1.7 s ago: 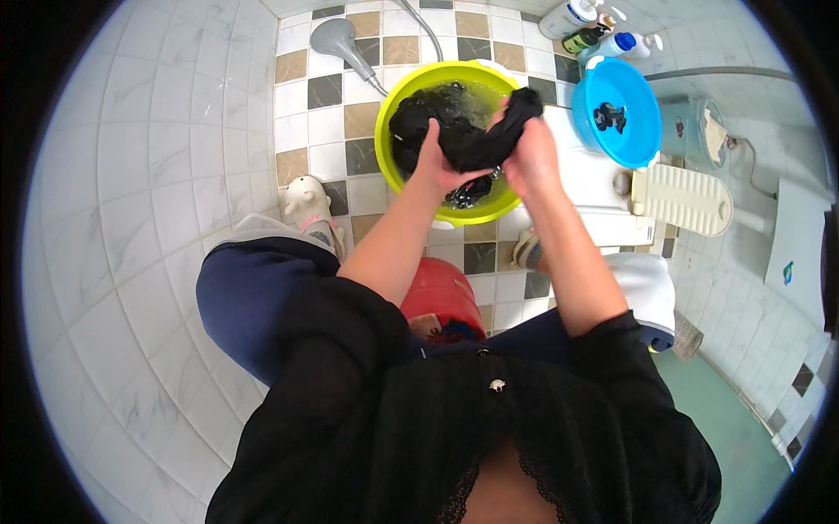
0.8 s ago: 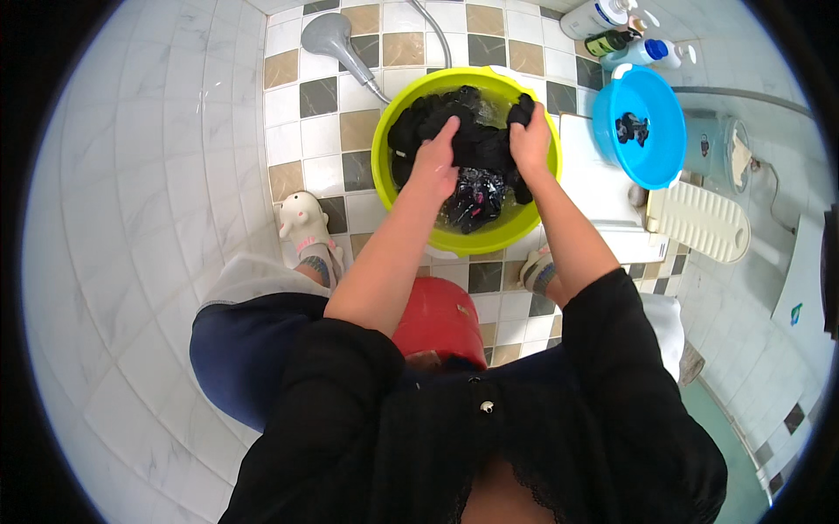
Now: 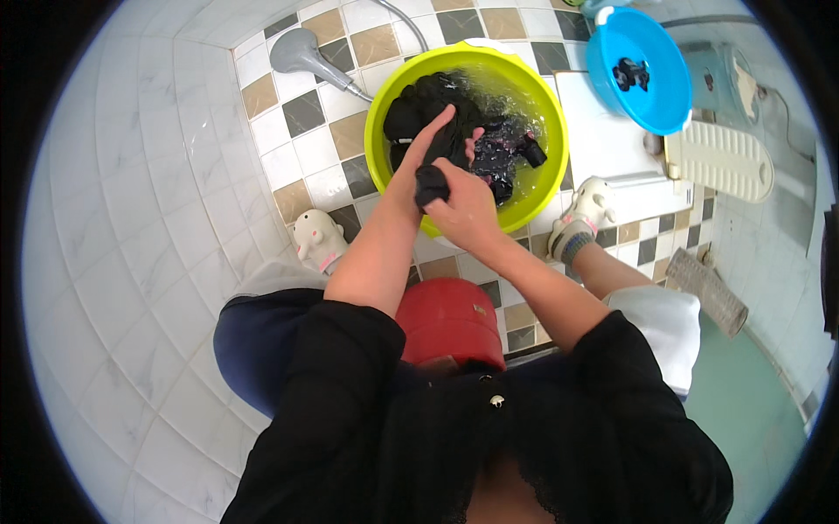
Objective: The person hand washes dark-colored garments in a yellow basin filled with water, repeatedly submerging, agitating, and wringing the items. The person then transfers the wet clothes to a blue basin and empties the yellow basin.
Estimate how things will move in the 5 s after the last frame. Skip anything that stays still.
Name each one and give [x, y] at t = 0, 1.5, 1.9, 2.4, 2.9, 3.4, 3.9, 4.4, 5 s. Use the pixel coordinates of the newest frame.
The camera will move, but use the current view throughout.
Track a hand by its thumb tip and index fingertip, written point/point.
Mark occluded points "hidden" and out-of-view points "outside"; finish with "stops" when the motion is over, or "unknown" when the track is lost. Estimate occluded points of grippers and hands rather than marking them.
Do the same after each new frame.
plain black garment with white tag: [439, 131] [432, 120] [451, 124] [441, 127] [442, 114] [451, 115] [439, 113] [450, 116] [432, 117]
left hand: [447, 111]/[469, 123] [448, 122]/[465, 124] [457, 107]/[467, 109] [450, 112]/[474, 133] [453, 112]/[463, 116] [448, 115]/[459, 130] [458, 122]/[470, 126] [438, 112]/[450, 121] [461, 128]/[473, 129]
right hand: [438, 187]/[439, 176] [453, 141]/[460, 128] [480, 115]/[488, 103] [429, 180]/[436, 174] [467, 116]/[477, 103] [502, 112]/[505, 100] [467, 121]/[474, 119] [501, 101]/[510, 87] [466, 106]/[473, 117]

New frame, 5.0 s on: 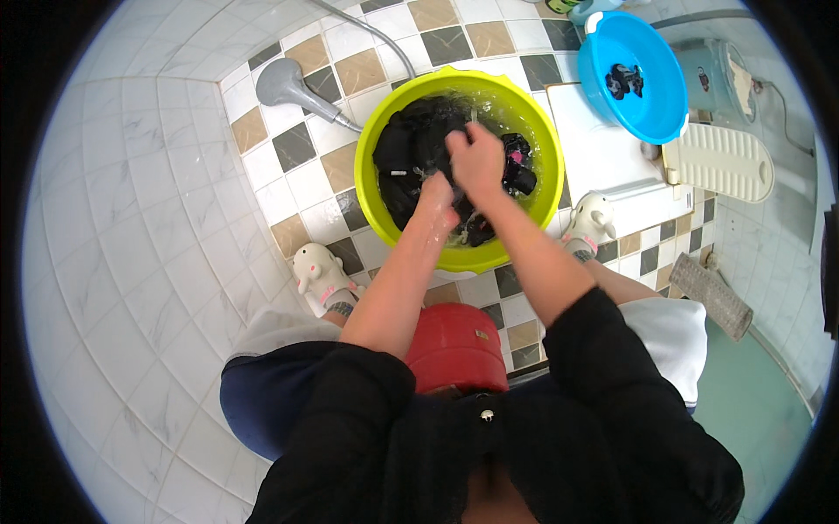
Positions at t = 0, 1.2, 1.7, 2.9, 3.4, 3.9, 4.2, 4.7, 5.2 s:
plain black garment with white tag: [422, 147] [423, 162] [454, 170] [445, 147] [424, 145] [443, 178] [468, 151] [450, 147] [437, 157]
left hand: [452, 155]/[465, 154] [479, 193]/[451, 189] [543, 246]/[520, 215] [431, 132]/[441, 133] [408, 137]/[435, 145] [438, 163]/[445, 164] [492, 190]/[489, 170] [435, 155]/[418, 135] [398, 143]/[454, 152]
right hand: [455, 135]/[463, 144] [512, 186]/[506, 168] [500, 172]/[505, 156] [475, 116]/[489, 107] [440, 144]/[446, 128] [450, 155]/[453, 161] [510, 121]/[489, 118] [457, 132]/[461, 126] [442, 133]/[453, 130]

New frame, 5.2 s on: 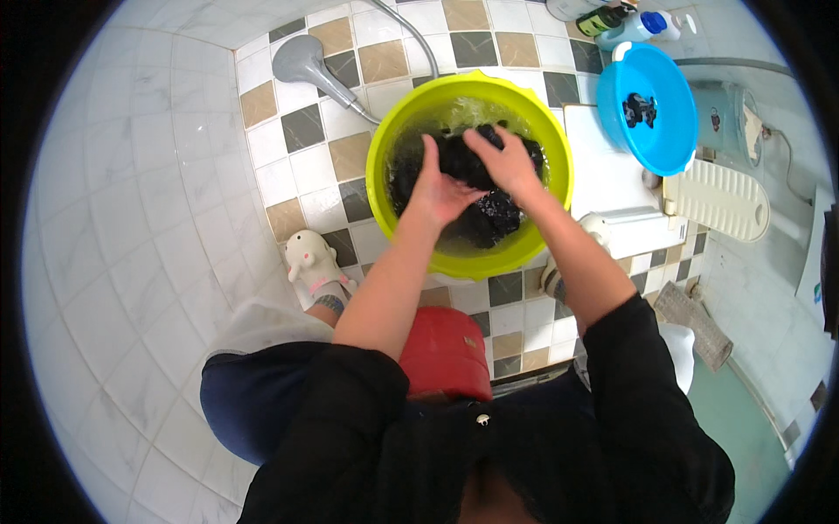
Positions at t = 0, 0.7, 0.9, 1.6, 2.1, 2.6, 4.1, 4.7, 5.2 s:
plain black garment with white tag: [459, 157] [449, 164] [465, 146] [465, 157] [430, 166] [461, 159] [517, 290] [488, 337] [498, 320]
left hand: [423, 135]/[474, 155] [440, 148]/[453, 147] [435, 137]/[451, 149] [435, 135]/[452, 145] [428, 144]/[448, 147] [437, 150]/[423, 163] [525, 331]/[533, 272] [525, 376]/[523, 291] [528, 380]/[531, 236]
right hand: [470, 135]/[479, 133] [462, 146]/[469, 139] [485, 109]/[501, 108] [474, 117]/[483, 115] [420, 197]/[432, 182] [476, 160]/[480, 138] [552, 237]/[596, 163] [509, 345]/[537, 243] [582, 390]/[568, 280]

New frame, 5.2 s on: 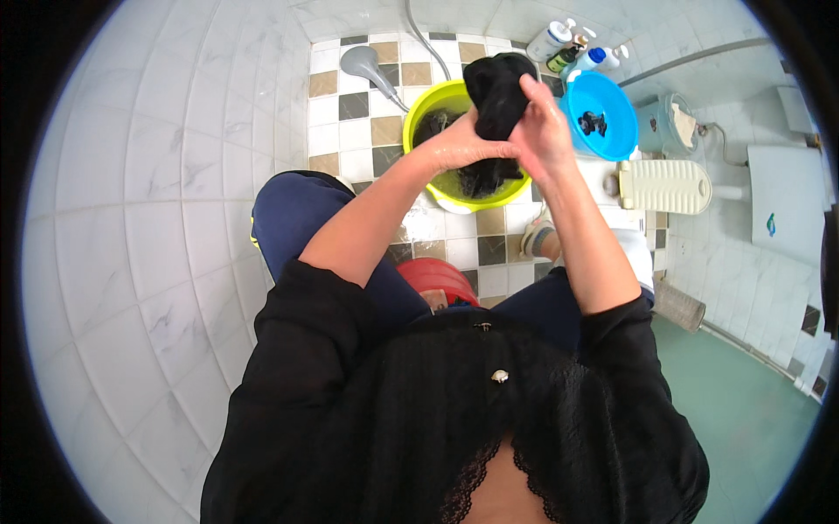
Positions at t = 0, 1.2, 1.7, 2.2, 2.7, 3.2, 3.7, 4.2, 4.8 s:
plain black garment with white tag: [496, 107] [489, 146] [484, 122] [498, 144] [478, 167] [474, 137] [501, 142] [523, 140] [522, 156]
left hand: [517, 151]/[506, 105] [526, 152]/[519, 142] [498, 111]/[503, 116] [509, 126]/[529, 139] [513, 149]/[494, 144] [493, 112]/[498, 123] [521, 145]/[520, 131] [506, 147]/[502, 113] [511, 165]/[510, 125]
right hand: [527, 81]/[515, 71] [487, 99]/[498, 91] [541, 83]/[535, 61] [535, 90]/[500, 61] [473, 108]/[481, 94] [521, 138]/[500, 83] [549, 96]/[537, 84] [541, 168]/[539, 170] [533, 165]/[522, 176]

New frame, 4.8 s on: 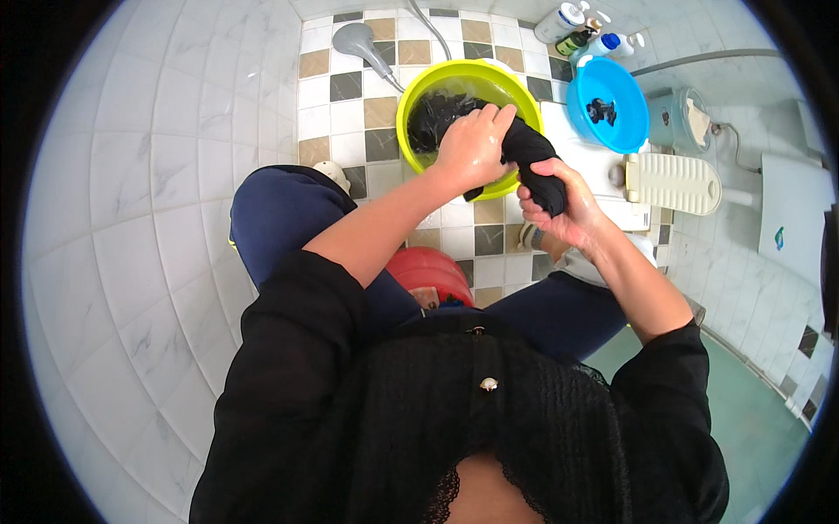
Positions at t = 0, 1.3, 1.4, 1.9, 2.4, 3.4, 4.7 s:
plain black garment with white tag: [524, 152] [472, 98] [459, 95] [451, 79] [451, 87] [445, 105] [606, 97]
black garment with pink trim: [435, 121] [435, 121] [435, 121] [435, 121] [435, 121] [435, 121] [480, 138]
left hand: [511, 160]/[512, 116] [502, 79]/[500, 87] [490, 80]/[487, 86] [504, 93]/[497, 94] [486, 85]/[483, 89] [485, 95]/[477, 101] [480, 51]/[486, 68]
right hand: [537, 164]/[523, 175] [548, 136]/[501, 115] [548, 126]/[508, 109] [503, 107]/[492, 116] [544, 103]/[507, 97] [467, 123]/[476, 111] [480, 178]/[492, 156]

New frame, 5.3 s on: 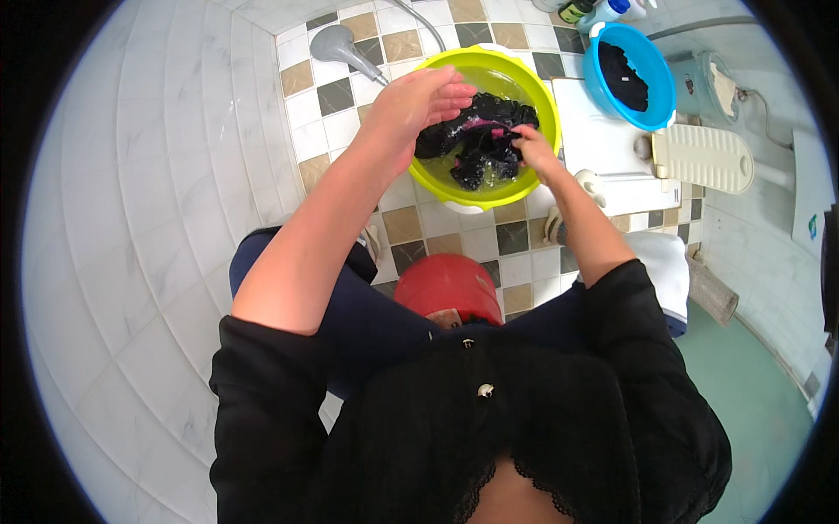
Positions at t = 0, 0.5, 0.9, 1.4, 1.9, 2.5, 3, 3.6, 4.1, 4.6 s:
black garment with pink trim: [482, 138] [517, 117] [489, 137] [489, 129] [482, 136] [495, 136] [488, 135] [481, 145] [474, 132] [473, 107]
left hand: [449, 70]/[464, 81] [513, 146]/[512, 96] [477, 125]/[476, 98] [479, 129]/[474, 107] [480, 127]/[473, 108] [492, 125]/[486, 105] [485, 127]/[480, 109] [484, 120]/[463, 85] [470, 106]/[457, 103] [435, 19]/[430, 38]
right hand: [513, 143]/[506, 136] [559, 77]/[535, 60] [511, 109]/[504, 98] [467, 188]/[477, 163] [509, 152]/[523, 127] [524, 132]/[521, 126] [523, 121]/[515, 116] [496, 102]/[472, 95] [499, 167]/[525, 138] [542, 101]/[540, 85]

